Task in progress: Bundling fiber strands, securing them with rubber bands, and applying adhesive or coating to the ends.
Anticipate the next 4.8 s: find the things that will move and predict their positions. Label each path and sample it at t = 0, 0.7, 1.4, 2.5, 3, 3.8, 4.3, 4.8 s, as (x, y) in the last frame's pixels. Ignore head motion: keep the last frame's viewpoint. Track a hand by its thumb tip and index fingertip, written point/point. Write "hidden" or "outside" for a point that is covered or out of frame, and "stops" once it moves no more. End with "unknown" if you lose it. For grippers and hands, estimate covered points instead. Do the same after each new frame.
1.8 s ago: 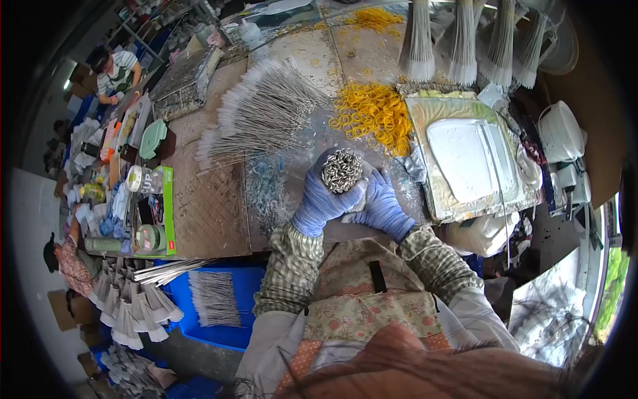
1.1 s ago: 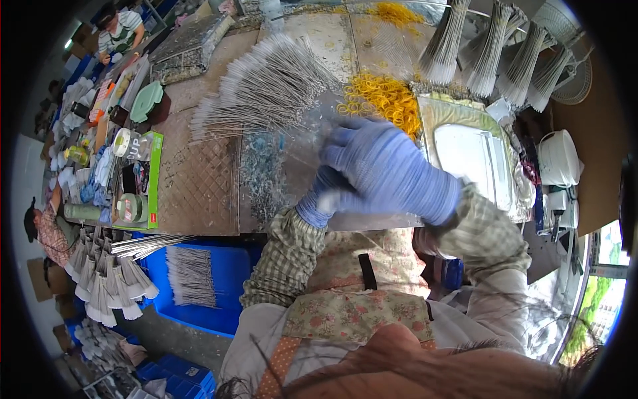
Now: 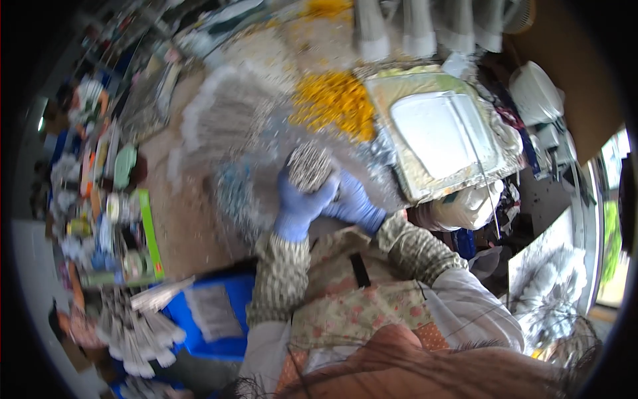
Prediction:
bundle of white-bristled wire brushes: (311, 172) (390, 141) (474, 120) (466, 119) (473, 122) (470, 121) (470, 120) (477, 114)
left hand: (340, 183)/(329, 167) (432, 149)/(430, 126) (496, 129)/(489, 100) (490, 126)/(483, 102) (497, 130)/(492, 103) (493, 125)/(487, 100) (495, 128)/(487, 101) (496, 133)/(484, 105)
right hand: (317, 204)/(312, 159) (372, 180)/(387, 131) (434, 154)/(447, 124) (428, 150)/(447, 120) (437, 151)/(449, 124) (432, 152)/(449, 120) (430, 149)/(446, 123) (434, 150)/(445, 128)

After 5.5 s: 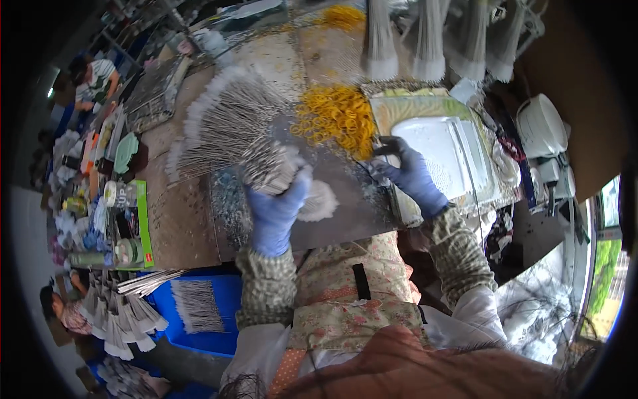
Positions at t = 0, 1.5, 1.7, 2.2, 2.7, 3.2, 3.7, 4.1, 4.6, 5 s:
bundle of white-bristled wire brushes: (286, 180) (274, 195) (279, 190) (277, 197) (270, 195) (294, 205) (321, 169) (316, 181) (249, 191) (299, 175)
yellow rubber band: hidden (301, 176) (302, 182) (302, 176) (296, 171) (299, 144) (299, 157) (351, 159) hidden hidden
left hand: (311, 173)/(303, 157) (293, 190)/(277, 163) (300, 189)/(283, 162) (304, 200)/(289, 172) (291, 192)/(277, 177) (306, 210)/(292, 194) (332, 183)/(312, 164) (324, 199)/(307, 173) (315, 195)/(314, 186) (315, 232)/(275, 202)
right hand: (375, 168)/(382, 141) (314, 181)/(312, 158) (307, 191)/(306, 172) (293, 217)/(271, 141) (366, 108)/(326, 121) (300, 142)/(291, 110) (289, 190)/(292, 139) (363, 148)/(327, 95) (316, 222)/(300, 189) (308, 224)/(312, 191)

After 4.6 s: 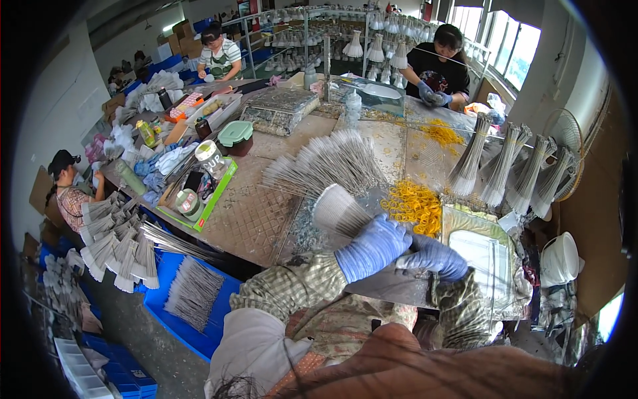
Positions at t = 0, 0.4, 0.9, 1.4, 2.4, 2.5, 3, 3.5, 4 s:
bundle of white-bristled wire brushes: (354, 221) (385, 233) (398, 267) (389, 277) (384, 275) (384, 275) (395, 246) (375, 218) (410, 219)
yellow rubber band: hidden hidden hidden hidden hidden hidden (384, 289) (358, 204) (393, 176)
left hand: (396, 248)/(397, 242) (381, 275)/(368, 239) (393, 288)/(392, 255) (389, 288)/(394, 270) (386, 287)/(392, 266) (387, 287)/(392, 266) (375, 264)/(371, 227) (396, 222)/(389, 197) (414, 213)/(412, 188)
right hand: (395, 263)/(391, 238) (367, 273)/(380, 252) (373, 269)/(375, 250) (365, 281)/(366, 266) (362, 279)/(365, 262) (361, 281)/(365, 263) (374, 284)/(371, 276) (462, 289)/(414, 302) (447, 294)/(449, 287)

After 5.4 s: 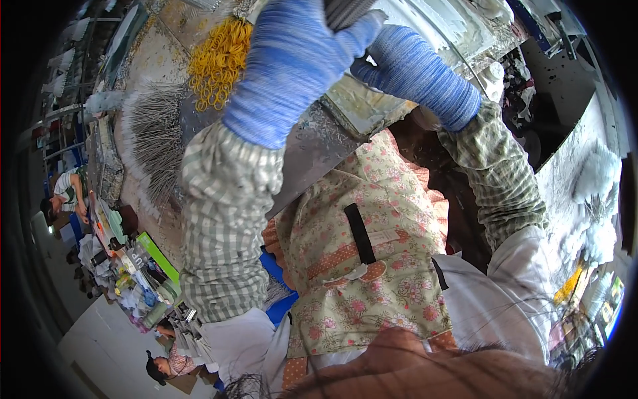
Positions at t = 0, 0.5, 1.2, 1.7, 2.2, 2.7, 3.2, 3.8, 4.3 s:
bundle of white-bristled wire brushes: (344, 14) (365, 19) (366, 18) (309, 46) (273, 35) (283, 32) (308, 19) (377, 17) (375, 18)
left hand: (376, 11)/outside (381, 22)/outside (385, 19)/outside outside outside outside outside (384, 17)/outside (385, 18)/outside
right hand: (351, 64)/(351, 51) (354, 65)/(357, 55) (356, 63)/(357, 54) (345, 57)/(348, 43) (346, 76)/(342, 60) (339, 70)/(345, 50) (340, 61)/(350, 40) (352, 66)/(361, 57) (351, 66)/(356, 56)

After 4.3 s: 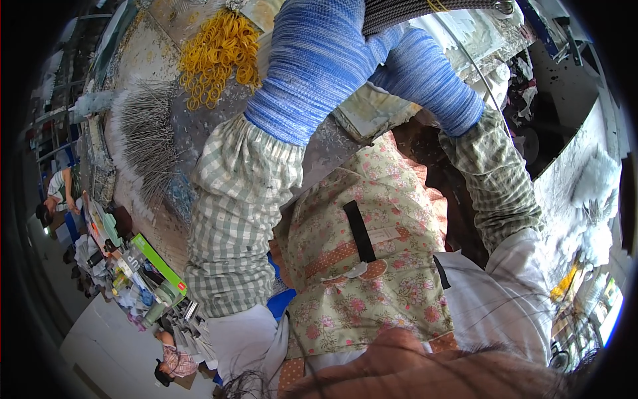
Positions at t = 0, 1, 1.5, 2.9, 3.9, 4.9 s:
bundle of white-bristled wire brushes: (386, 15) (381, 10) (374, 11) (223, 195) (220, 207) (163, 224)
yellow rubber band: (436, 5) hidden hidden (171, 195) (169, 199) (126, 246)
left hand: (399, 17)/outside (398, 12)/outside (391, 11)/outside (173, 213)/(184, 177) (176, 219)/(175, 195) (139, 249)/(136, 213)
right hand: (356, 64)/(361, 54) (355, 63)/(365, 52) (354, 63)/(368, 52) (362, 117)/(367, 119) (349, 123)/(353, 126) (259, 120)/(268, 112)

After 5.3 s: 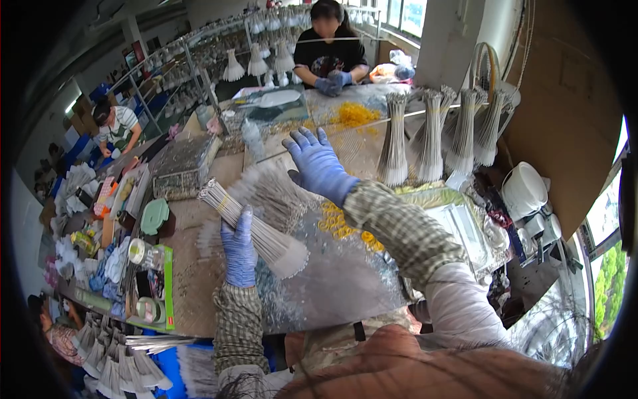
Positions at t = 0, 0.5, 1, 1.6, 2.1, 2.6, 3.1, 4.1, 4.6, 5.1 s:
bundle of white-bristled wire brushes: (254, 229) (268, 204) (270, 204) (275, 209) (310, 189) (390, 163) (382, 157) stops
yellow rubber band: (222, 202) (238, 176) (251, 175) (254, 176) (306, 151) (388, 128) (380, 130) (379, 133) (379, 133) hidden
fanned pile of loose wire brushes: (267, 198) (267, 198) (267, 198) (267, 198) (267, 198) (267, 198) (267, 198) (267, 198) (267, 198) (245, 221)
left hand: (247, 209)/(240, 200) (266, 182)/(252, 173) (275, 185)/(248, 177) (275, 187)/(249, 173) (312, 168)/(278, 151) (387, 154)/(355, 129) (382, 155)/(349, 128) (363, 177)/(336, 145) (243, 268)/(245, 247) (246, 255)/(244, 236)
right hand: (293, 167)/(292, 144) (294, 161)/(298, 157) (294, 165)/(299, 162) (299, 170)/(298, 165) (408, 132)/(414, 113) (393, 132)/(392, 115) (466, 189)/(452, 175) (442, 264)/(435, 253) (306, 215)/(313, 199) (273, 223)/(284, 194)

